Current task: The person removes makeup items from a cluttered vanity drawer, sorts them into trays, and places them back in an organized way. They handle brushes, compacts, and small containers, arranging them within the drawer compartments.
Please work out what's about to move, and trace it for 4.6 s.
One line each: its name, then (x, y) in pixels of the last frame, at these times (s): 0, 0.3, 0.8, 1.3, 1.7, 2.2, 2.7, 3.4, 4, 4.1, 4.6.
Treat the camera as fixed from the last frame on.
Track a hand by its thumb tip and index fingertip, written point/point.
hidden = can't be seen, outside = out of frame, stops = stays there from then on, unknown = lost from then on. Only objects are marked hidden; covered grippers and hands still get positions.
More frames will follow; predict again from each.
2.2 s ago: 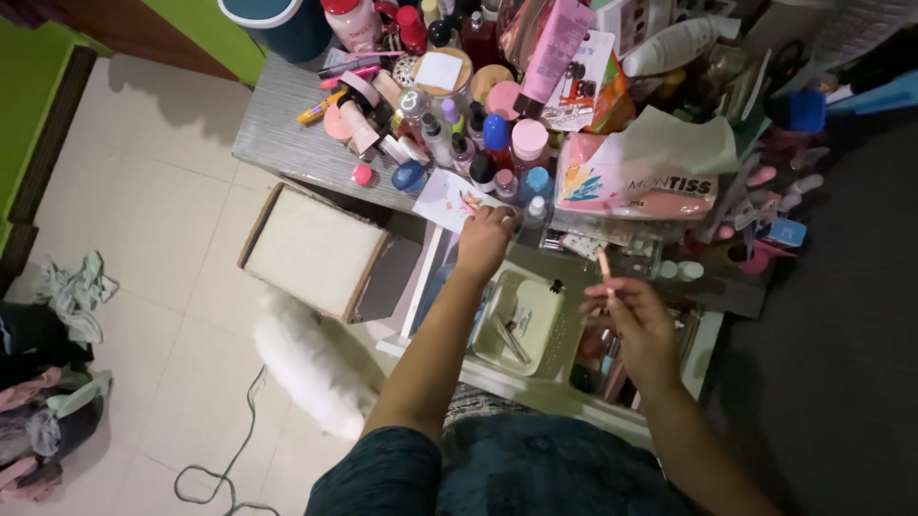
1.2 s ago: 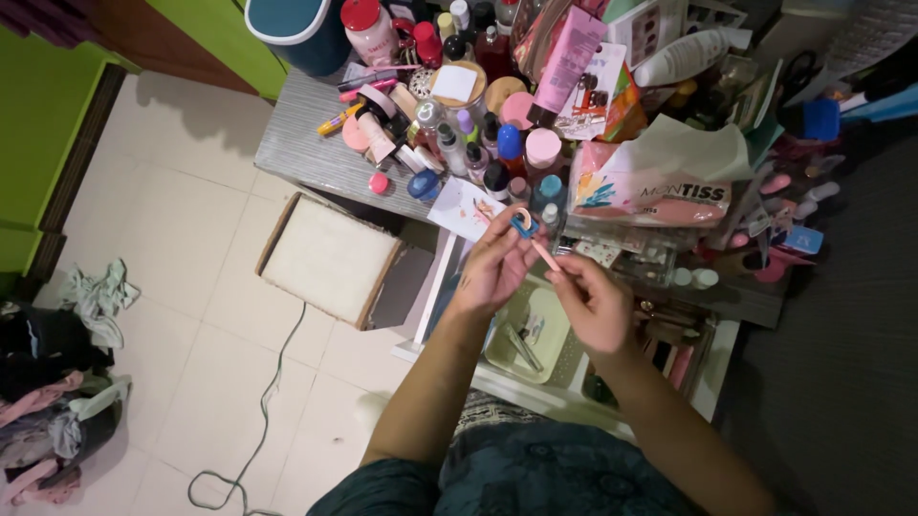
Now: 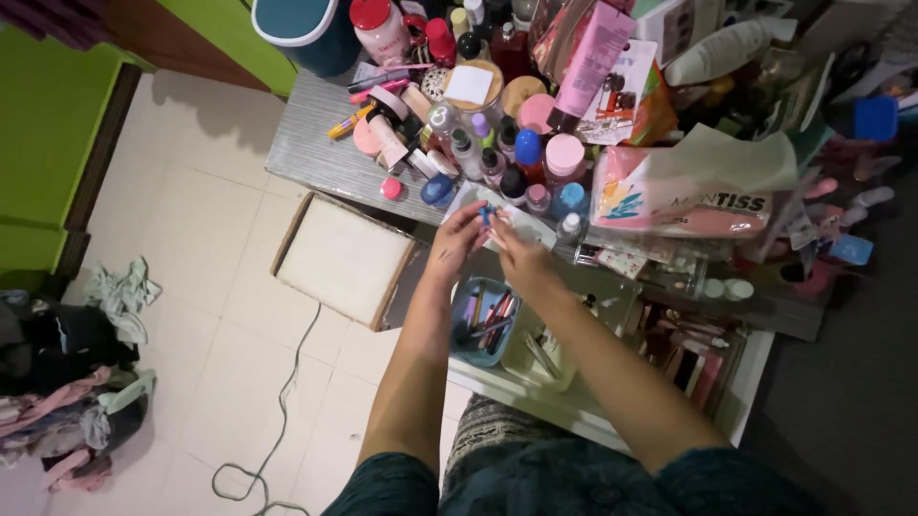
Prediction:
blue pencil sharpener: (486, 215) (489, 217) (476, 220) (474, 221) (502, 218) (520, 212) (519, 227) (516, 228) (508, 209) (506, 209) (497, 218)
peach makeup pencil: (499, 236) (505, 236) (513, 235) (601, 190) (750, 116) (831, 113) (565, 211) (530, 211) (607, 180) (626, 183) (633, 209)
white tissue: (713, 155) (713, 155) (713, 155) (713, 155) (701, 154) (690, 154) (538, 215) (540, 242) (586, 224) (597, 226) (571, 253)
left hand: (479, 219)/(482, 203) (487, 221)/(488, 208) (470, 219)/(460, 206) (467, 223)/(457, 205) (490, 226)/(498, 200) (508, 224)/(517, 193) (510, 230)/(513, 213) (513, 229)/(513, 224) (505, 209)/(505, 199) (504, 206)/(506, 194) (491, 215)/(493, 197)
right hand: (499, 249)/(489, 221) (506, 244)/(497, 210) (531, 266)/(535, 234) (639, 254)/(630, 250) (749, 134)/(766, 122) (764, 155)/(750, 152) (534, 237)/(536, 213) (530, 224)/(531, 219) (595, 203)/(600, 194) (611, 207)/(615, 200) (613, 239)/(612, 220)

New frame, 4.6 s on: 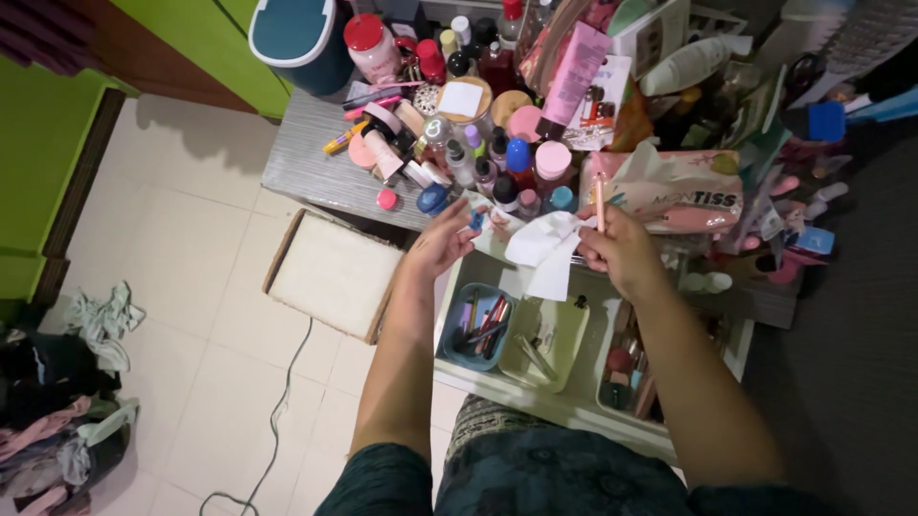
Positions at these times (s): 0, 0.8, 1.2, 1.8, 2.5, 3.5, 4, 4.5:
blue pencil sharpener: (476, 221) (483, 258) (521, 280) (547, 252) (537, 248) (551, 232) (537, 228) (538, 236)
peach makeup pencil: (600, 205) (550, 223) (564, 261) (777, 294) (768, 270) (791, 280) (564, 265) (566, 268)
white tissue: (546, 251) (509, 235) (549, 261) (769, 277) (778, 251) (820, 256) (798, 284) (798, 284)
left hand: (471, 217)/(472, 201) (472, 256)/(496, 237) (511, 275)/(535, 264) (540, 249)/(571, 232) (531, 244)/(558, 227) (546, 236)/(552, 213) (523, 232)/(528, 205) (527, 241)/(532, 213)
right hand: (583, 233)/(581, 216) (541, 242)/(526, 234) (559, 269)/(560, 254) (765, 289)/(775, 290) (761, 273)/(770, 265) (774, 279)/(786, 275) (570, 289)/(566, 282) (553, 276)/(562, 266)

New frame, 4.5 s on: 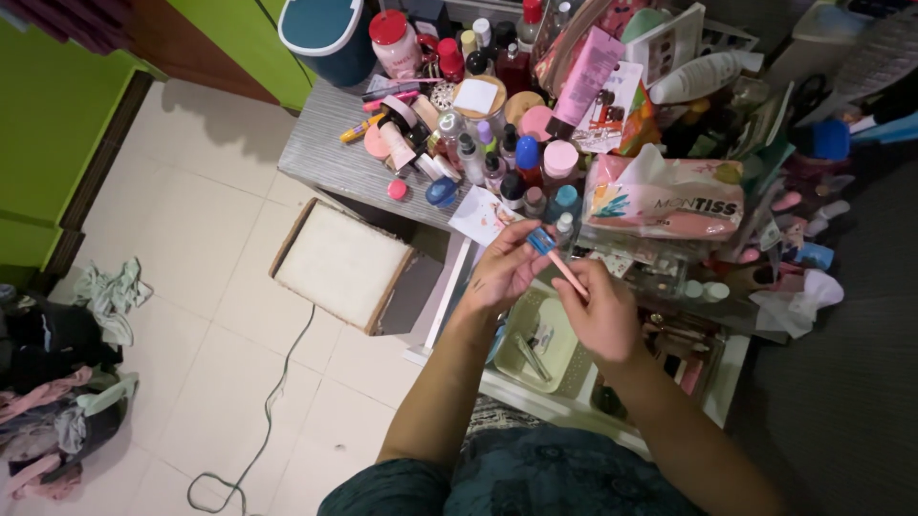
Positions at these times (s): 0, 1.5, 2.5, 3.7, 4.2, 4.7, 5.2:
blue pencil sharpener: (541, 241) (545, 262) (533, 254) (509, 243) stops
peach makeup pencil: (567, 272) (567, 283) (554, 269) (521, 256) (521, 258) (525, 256) (531, 268)
left hand: (530, 245)/(536, 218) (538, 267)/(547, 240) (526, 259)/(531, 233) (502, 248)/(507, 233) stops
right hand: (554, 279)/(563, 270) (580, 286)/(571, 300) (560, 279)/(554, 276) (521, 268)/(528, 266) (530, 260)/(526, 270) (523, 267)/(529, 262) (534, 258)/(526, 274)

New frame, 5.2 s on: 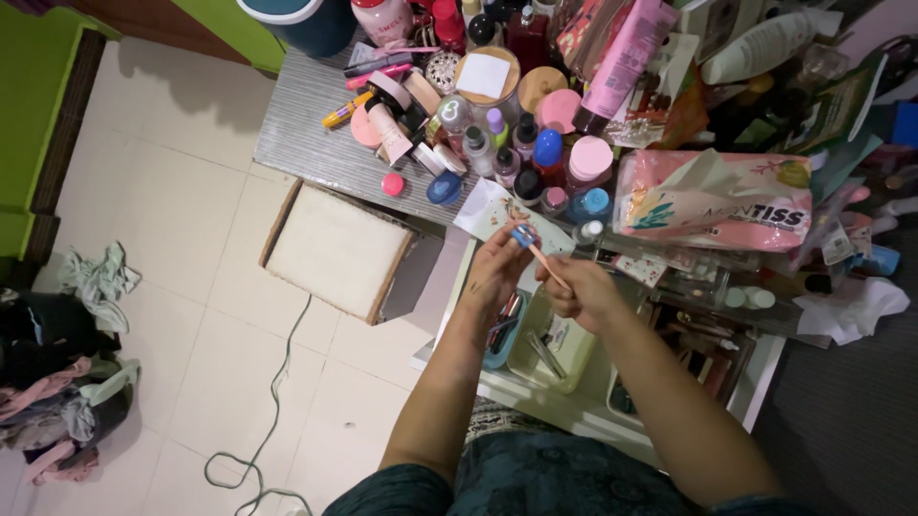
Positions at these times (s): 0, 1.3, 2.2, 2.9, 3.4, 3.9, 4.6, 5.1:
blue pencil sharpener: (522, 235) (516, 230) (530, 245) (538, 266) (539, 274) (507, 244) (509, 213) (524, 219)
peach makeup pencil: (549, 268) (544, 258) (556, 269) (562, 284) (564, 293) (569, 294) (579, 276) (609, 307)
left hand: (514, 240)/(519, 221) (508, 235)/(507, 212) (529, 256)/(525, 226) (537, 278)/(537, 250) (538, 285)/(541, 257) (507, 250)/(505, 223) (497, 208)/(504, 192) (528, 227)/(518, 213)
right hand: (552, 257)/(543, 275) (551, 273)/(551, 259) (556, 274)/(557, 268) (575, 296)/(565, 297) (580, 295)/(574, 306) (586, 290)/(576, 310) (588, 289)/(583, 288) (627, 332)/(612, 328)

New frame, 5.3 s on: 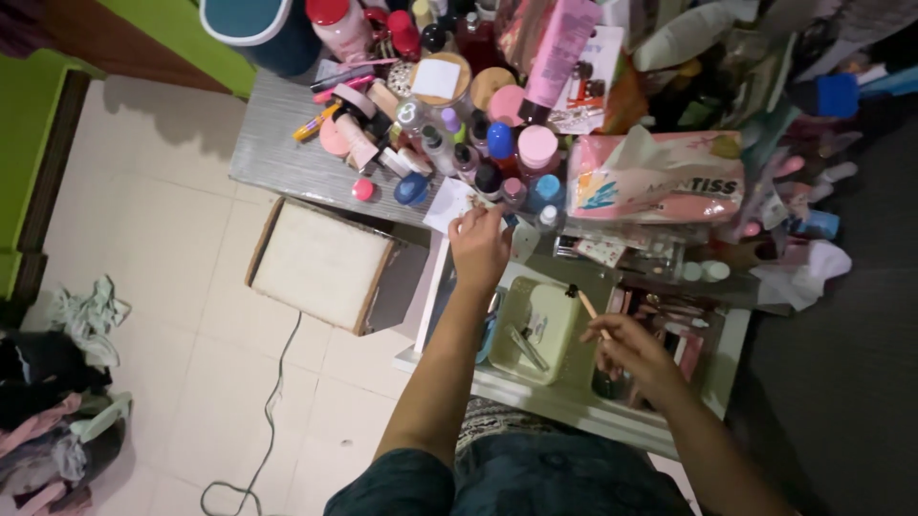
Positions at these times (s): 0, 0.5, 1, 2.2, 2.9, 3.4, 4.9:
peach makeup pencil: (592, 312) (616, 332) (575, 351) (578, 377) (566, 391) (578, 369) (565, 329)
left hand: (510, 224)/(505, 209) (503, 230)/(498, 220) (547, 236)/(532, 230) (551, 268)/(535, 258) (555, 276)/(541, 261) (557, 276)/(545, 262) (554, 338)/(548, 338)
right hand: (607, 339)/(592, 322) (605, 368)/(604, 323) (565, 341)/(552, 340) (567, 362)/(566, 359) (571, 375)/(554, 377) (576, 359)/(565, 356) (665, 408)/(675, 384)

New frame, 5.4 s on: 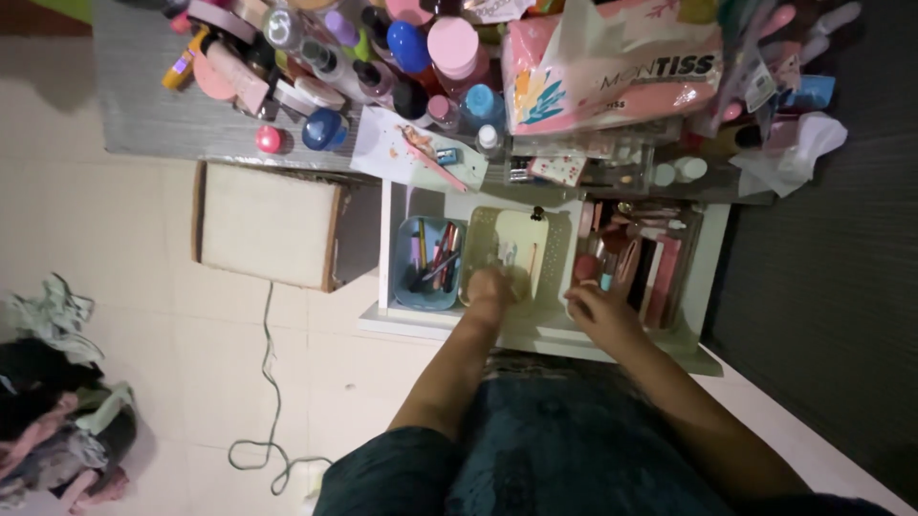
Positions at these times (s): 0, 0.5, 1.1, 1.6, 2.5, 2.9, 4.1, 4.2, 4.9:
dark slim makeup pen: hidden hidden (433, 265) (413, 294) (439, 236) stops
black and rose-gold makeup tube: (448, 251) (448, 251) (448, 251) (448, 251) (448, 251) (448, 251) (487, 246) (511, 223) (467, 238)
left hand: (503, 283)/(500, 285) (491, 269)/(485, 258) (429, 279)/(426, 276) (421, 296)/(419, 274) (428, 250)/(417, 266) (424, 257)/(422, 261) (465, 259)/(461, 251) (446, 241)/(439, 233) (427, 236)/(415, 208)
right hand: (570, 310)/(566, 299) (579, 317)/(575, 304) (574, 324)/(572, 310) (578, 309)/(578, 295) (478, 258)/(474, 250) (528, 289)/(527, 277) (492, 234)/(494, 239) (512, 215)/(512, 224) (482, 251)/(487, 244)

